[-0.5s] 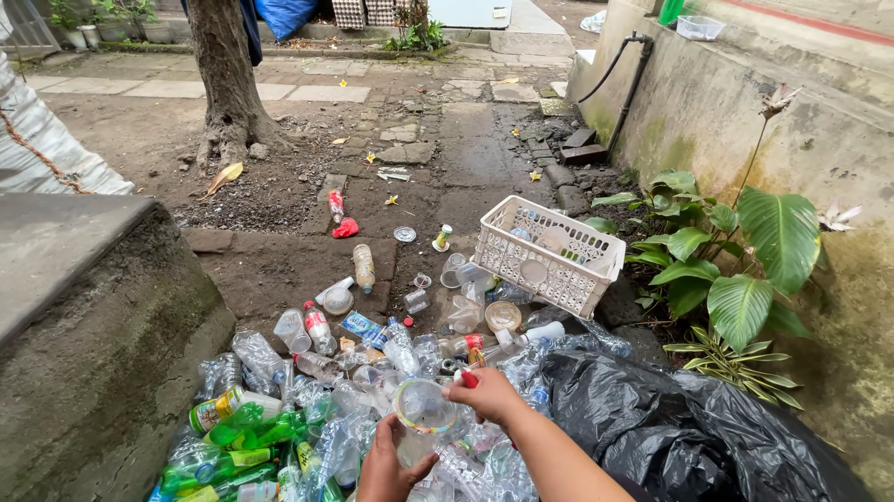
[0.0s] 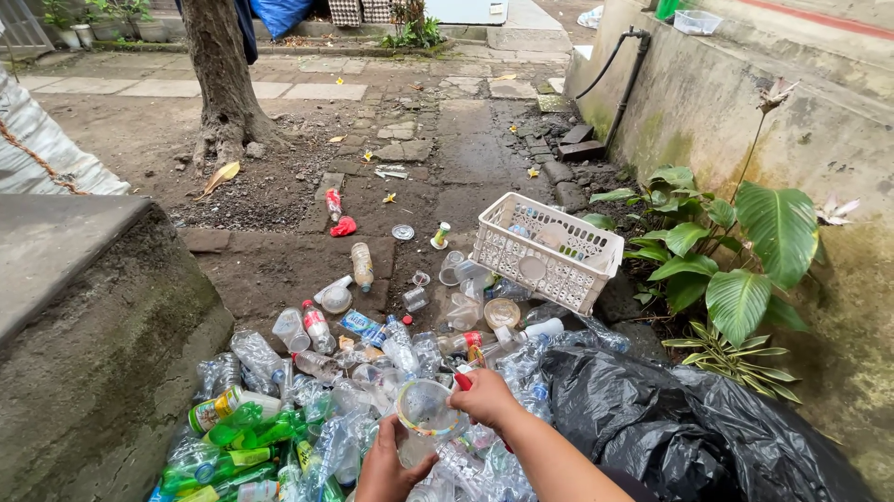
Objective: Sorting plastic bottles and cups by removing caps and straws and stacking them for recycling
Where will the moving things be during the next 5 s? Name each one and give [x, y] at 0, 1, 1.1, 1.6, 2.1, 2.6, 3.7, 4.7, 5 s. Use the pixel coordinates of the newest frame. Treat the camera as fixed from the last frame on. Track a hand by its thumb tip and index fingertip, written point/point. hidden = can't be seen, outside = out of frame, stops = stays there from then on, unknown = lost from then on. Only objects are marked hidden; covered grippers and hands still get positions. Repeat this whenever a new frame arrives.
clear plastic cup: [423, 417] [437, 393] [437, 395] [430, 389] [422, 395] [429, 408] [437, 422] stops
small red-handled knife: [462, 381] [491, 357] [491, 359] [497, 356] [477, 372] [488, 369] stops
left hand: [433, 460]/[403, 418] [397, 416]/[421, 411] [398, 416]/[420, 409] [391, 416]/[412, 407] [391, 421]/[400, 407] [395, 430]/[409, 413] [399, 431]/[416, 430] [398, 440]/[413, 440] [386, 433]/[408, 434]
right hand: [451, 402]/[456, 403] [470, 367]/[477, 373] [470, 367]/[476, 372] [466, 359]/[469, 365] [451, 391]/[461, 391] [461, 377]/[471, 386] [459, 394]/[463, 390] [455, 386]/[461, 384] [457, 386]/[460, 374]

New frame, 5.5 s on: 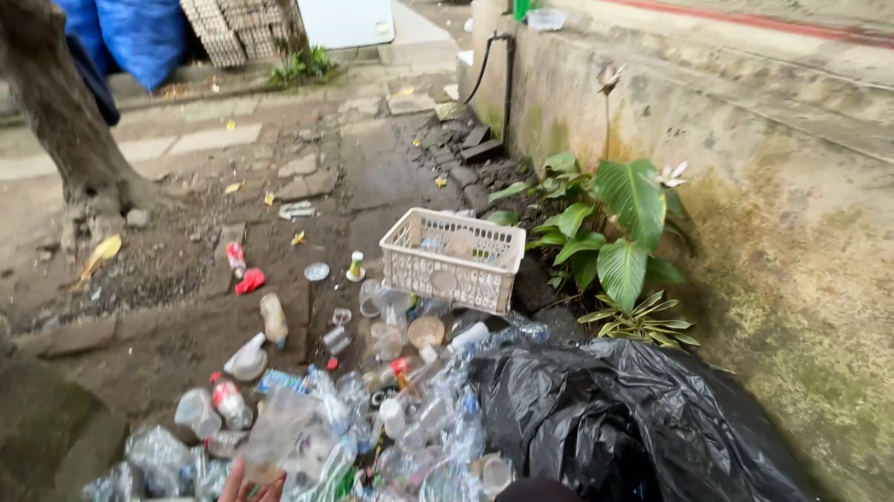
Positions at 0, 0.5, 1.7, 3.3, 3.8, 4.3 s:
clear plastic cup: [277, 435] [514, 279] outside hidden hidden outside
left hand: [237, 457]/[262, 450] [521, 308]/[489, 276] outside unknown

